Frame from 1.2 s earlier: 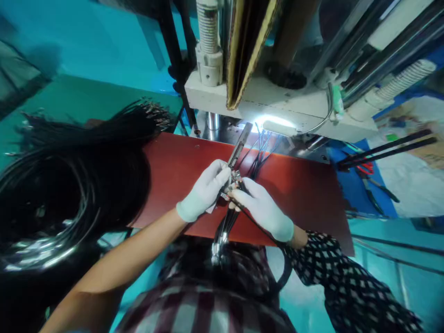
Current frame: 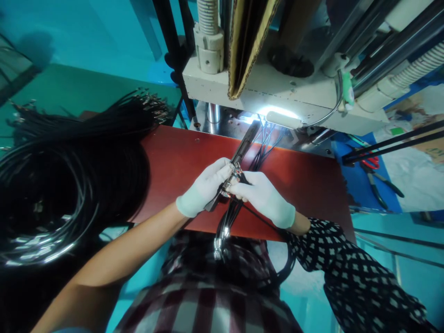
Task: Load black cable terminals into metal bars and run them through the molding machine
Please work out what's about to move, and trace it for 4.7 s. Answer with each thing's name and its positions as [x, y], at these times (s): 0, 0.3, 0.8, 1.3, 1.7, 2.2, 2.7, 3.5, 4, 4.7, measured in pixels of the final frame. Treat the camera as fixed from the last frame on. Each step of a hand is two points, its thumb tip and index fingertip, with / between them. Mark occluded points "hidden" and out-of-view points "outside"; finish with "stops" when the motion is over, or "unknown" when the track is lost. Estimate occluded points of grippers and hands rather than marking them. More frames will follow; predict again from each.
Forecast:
long metal terminal bar: [234, 163] [237, 160] [236, 162] [237, 164] [237, 164] [237, 160] [237, 164] [245, 167] stops
bunch of black cables with bare terminals: [265, 220] [267, 220] [270, 218] [271, 220] [267, 220] [267, 219] [269, 215] [279, 214] stops
left hand: [234, 165]/[232, 177] [236, 167]/[233, 173] [234, 166]/[232, 178] [236, 167]/[236, 178] [236, 166]/[236, 177] [235, 166]/[234, 175] [234, 166]/[234, 179] [242, 174]/[236, 183] stops
right hand: [227, 185]/[236, 194] [231, 187]/[236, 194] [243, 186]/[245, 187] [238, 181]/[242, 188] [236, 184]/[241, 193] [231, 183]/[236, 194] [242, 175]/[247, 187] [266, 174]/[265, 176] [276, 166]/[265, 170] [252, 173]/[259, 186]

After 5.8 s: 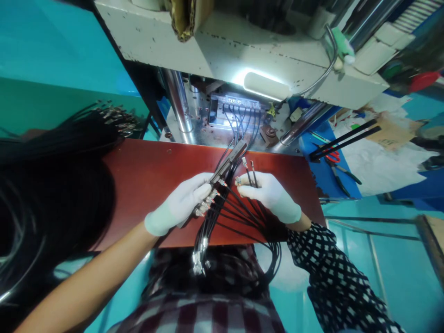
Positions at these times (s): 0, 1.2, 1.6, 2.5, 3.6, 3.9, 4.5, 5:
long metal terminal bar: [218, 177] [220, 180] [221, 179] [221, 181] [221, 182] [221, 182] [222, 183] [225, 183]
left hand: [215, 187]/[221, 183] [215, 191]/[224, 170] [213, 192]/[223, 169] [216, 193]/[223, 169] [216, 194]/[226, 171] [213, 192]/[227, 173] [218, 197]/[226, 171] [217, 198]/[226, 172]
right hand: [237, 188]/[234, 185] [244, 174]/[237, 177] [253, 164]/[248, 175] [239, 172]/[236, 180] [242, 172]/[250, 188] [245, 174]/[249, 187] [240, 172]/[247, 187] [248, 178]/[249, 185]

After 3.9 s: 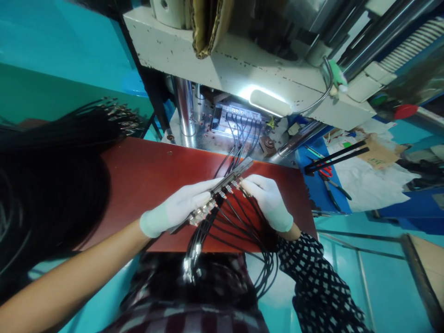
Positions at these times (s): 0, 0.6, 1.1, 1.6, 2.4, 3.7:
bunch of black cables with bare terminals: [253, 233] [252, 235] [250, 234] [247, 237] [245, 238] [239, 250]
right hand: [243, 182]/[247, 195] [239, 179]/[244, 194] [246, 185]/[246, 192] [242, 188]/[242, 194] [235, 195]/[236, 198] [220, 205]/[224, 212]

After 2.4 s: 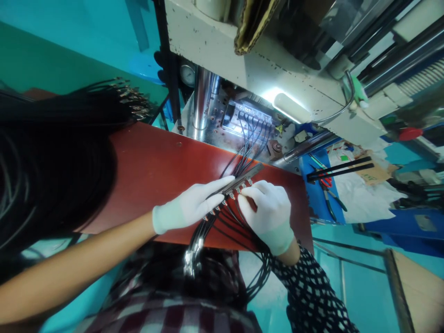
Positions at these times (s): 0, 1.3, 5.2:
long metal terminal bar: [230, 188] [231, 185] [243, 188]
bunch of black cables with bare terminals: [250, 238] [246, 248] [273, 226]
bunch of black cables with molded ends: [207, 223] [207, 223] [205, 202]
long metal terminal bar: [253, 116] [253, 116] [226, 141]
left hand: [223, 198]/[235, 176] [222, 195]/[235, 176] [234, 207]/[239, 213]
right hand: [244, 194]/[244, 197] [228, 202]/[231, 210] [238, 151]/[243, 148]

